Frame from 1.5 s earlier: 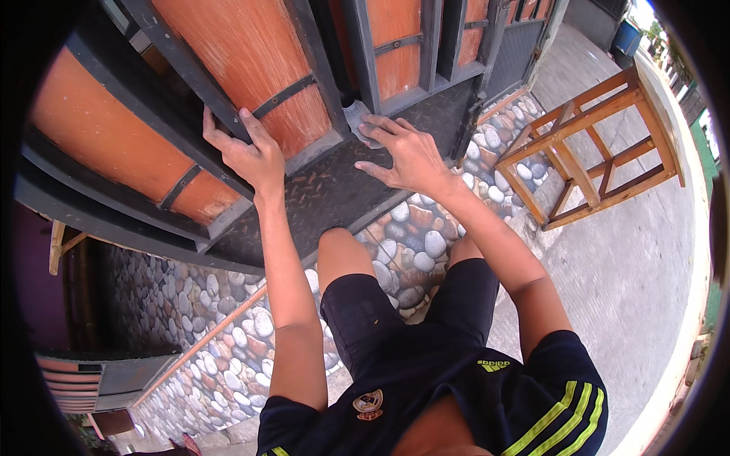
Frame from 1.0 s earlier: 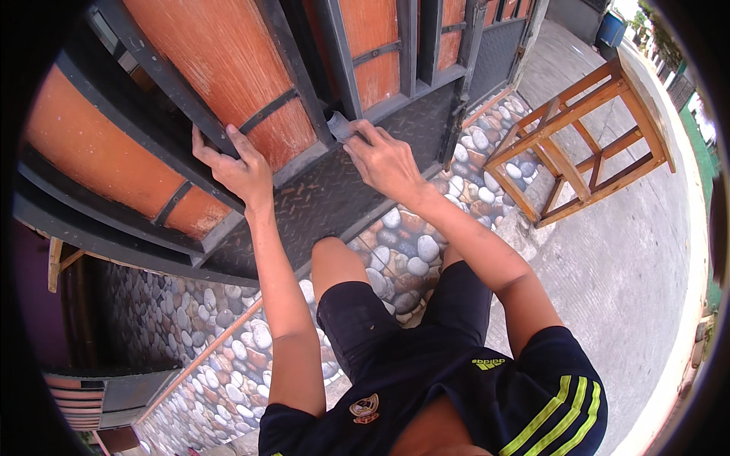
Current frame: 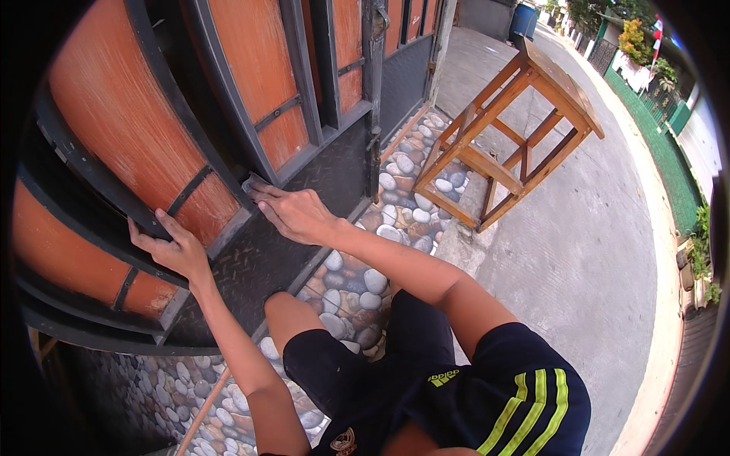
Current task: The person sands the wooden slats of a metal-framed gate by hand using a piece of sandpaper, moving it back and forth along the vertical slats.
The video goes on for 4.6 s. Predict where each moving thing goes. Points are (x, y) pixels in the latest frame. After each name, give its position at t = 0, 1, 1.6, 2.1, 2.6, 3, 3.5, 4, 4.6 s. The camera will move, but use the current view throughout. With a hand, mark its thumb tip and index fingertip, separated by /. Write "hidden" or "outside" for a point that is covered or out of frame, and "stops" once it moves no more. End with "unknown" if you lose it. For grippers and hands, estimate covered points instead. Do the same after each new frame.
right hand: (265, 206)/(262, 196) (269, 204)/(261, 199) (267, 197)/(263, 195) (268, 205)/(265, 204) (270, 203)/(269, 199) (271, 202)/(269, 197) (261, 195)/(259, 193) (273, 208)/(267, 211) (269, 210)/(263, 197)

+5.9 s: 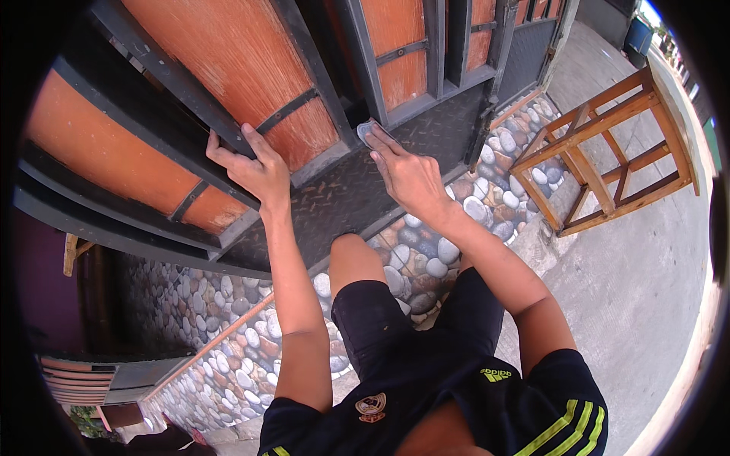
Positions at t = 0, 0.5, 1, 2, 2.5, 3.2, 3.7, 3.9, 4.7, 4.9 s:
folded piece of sandpaper: (370, 132) (359, 117) (358, 114) (374, 135) (358, 118) (359, 119) (359, 131) (359, 116) (352, 111) (356, 133)
right hand: (375, 148)/(374, 134) (366, 135)/(367, 126) (363, 130)/(365, 126) (380, 134)/(371, 145) (361, 128)/(357, 129) (364, 129)/(356, 131) (371, 143)/(360, 142) (363, 127)/(358, 133) (364, 98)/(340, 110) (361, 117)/(347, 126)

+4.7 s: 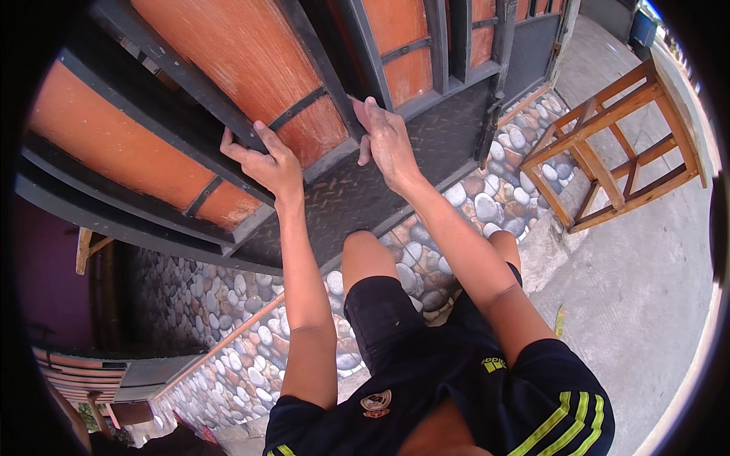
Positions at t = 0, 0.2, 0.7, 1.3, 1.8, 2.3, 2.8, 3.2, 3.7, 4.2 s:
folded piece of sandpaper: (359, 111) (364, 132) (362, 124) (364, 122) (364, 127) (385, 149) (390, 125) (380, 123) (381, 116) (386, 115)
left hand: (258, 119)/(232, 124) (258, 121)/(232, 125) (261, 121)/(235, 126) (263, 119)/(238, 124) (259, 122)/(233, 125) (255, 127)/(231, 130) (263, 121)/(241, 124) (263, 123)/(241, 124) (270, 118)/(244, 117) (271, 117)/(245, 117)
right hand: (371, 98)/(348, 111) (368, 116)/(356, 126) (369, 116)/(356, 128) (373, 114)/(358, 124) (369, 118)/(363, 130) (403, 145)/(395, 146) (401, 150)/(391, 128) (383, 143)/(380, 124) (378, 124)/(380, 111) (395, 126)/(379, 102)

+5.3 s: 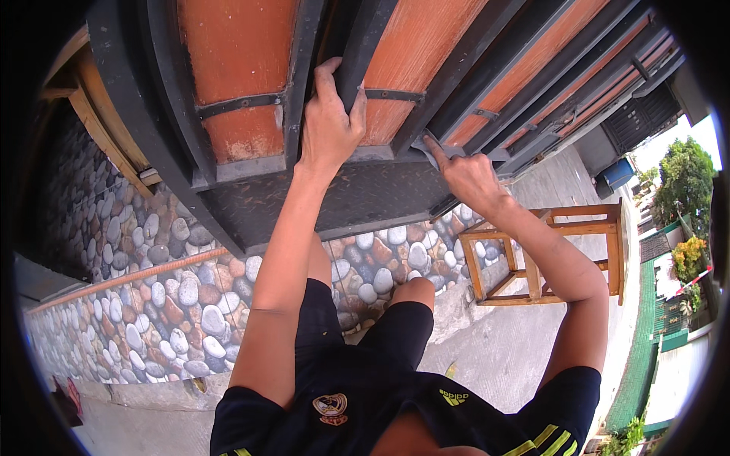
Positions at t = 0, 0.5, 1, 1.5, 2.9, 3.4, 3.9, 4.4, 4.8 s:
folded piece of sandpaper: (427, 148) (428, 148) (455, 114) (508, 36) hidden (502, 47) (454, 111) (459, 105) (641, 134)
right hand: (457, 158)/(434, 125) (460, 170)/(438, 133) (485, 137)/(459, 100) (516, 56)/(506, 25) unknown

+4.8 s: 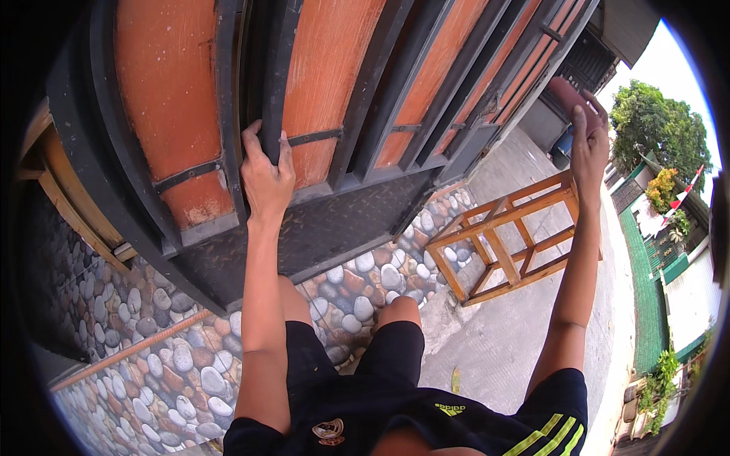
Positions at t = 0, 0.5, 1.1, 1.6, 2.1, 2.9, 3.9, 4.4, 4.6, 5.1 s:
folded piece of sandpaper: (568, 97) (415, 231) (426, 146) (442, 124) (426, 160) (427, 161) (427, 237) (363, 259) (365, 288) (367, 277)
left hand: (285, 133)/(266, 122) (289, 113)/(256, 96) (286, 72)/(270, 71) (284, 74)/(266, 74) (289, 74)/(270, 74) (284, 76)/(272, 76) (358, 219)/(337, 191) (364, 261)/(361, 256) (358, 302)/(356, 286) (367, 278)/(370, 250)
right hand: (581, 107)/(580, 97) (421, 233)/(416, 229) (420, 163)/(420, 155) (438, 140)/(436, 129) (432, 168)/(429, 159) (436, 178)/(424, 164) (442, 232)/(424, 226) (372, 271)/(368, 270) (366, 277)/(356, 276) (376, 274)/(353, 276)

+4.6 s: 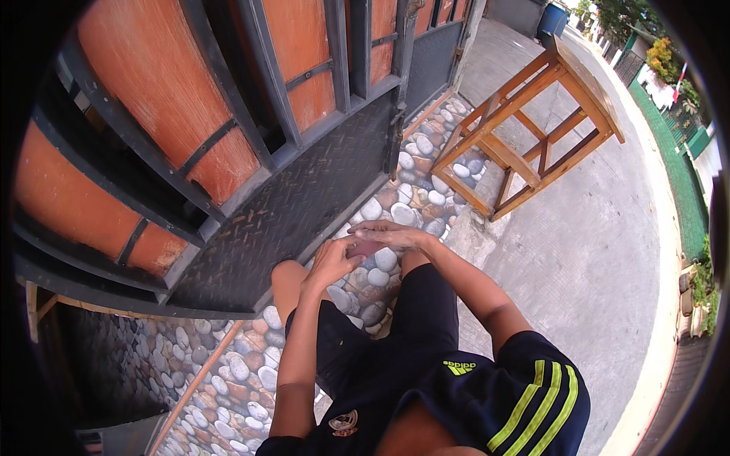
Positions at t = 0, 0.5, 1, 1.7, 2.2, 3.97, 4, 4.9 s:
folded piece of sandpaper: (365, 245) (354, 238) (366, 30) outside outside outside outside (368, 81)
left hand: (362, 262)/(356, 245) (350, 241)/(341, 212) (184, 94)/(115, 120) (168, 118)/(131, 113) (167, 118)/(135, 110) (157, 131)/(123, 126) (155, 133)/(122, 128) (154, 121)/(126, 124)
right hand: (359, 234)/(353, 236) (363, 230)/(346, 238) (377, 51)/(364, 32) outside outside outside outside (380, 89)/(367, 81)

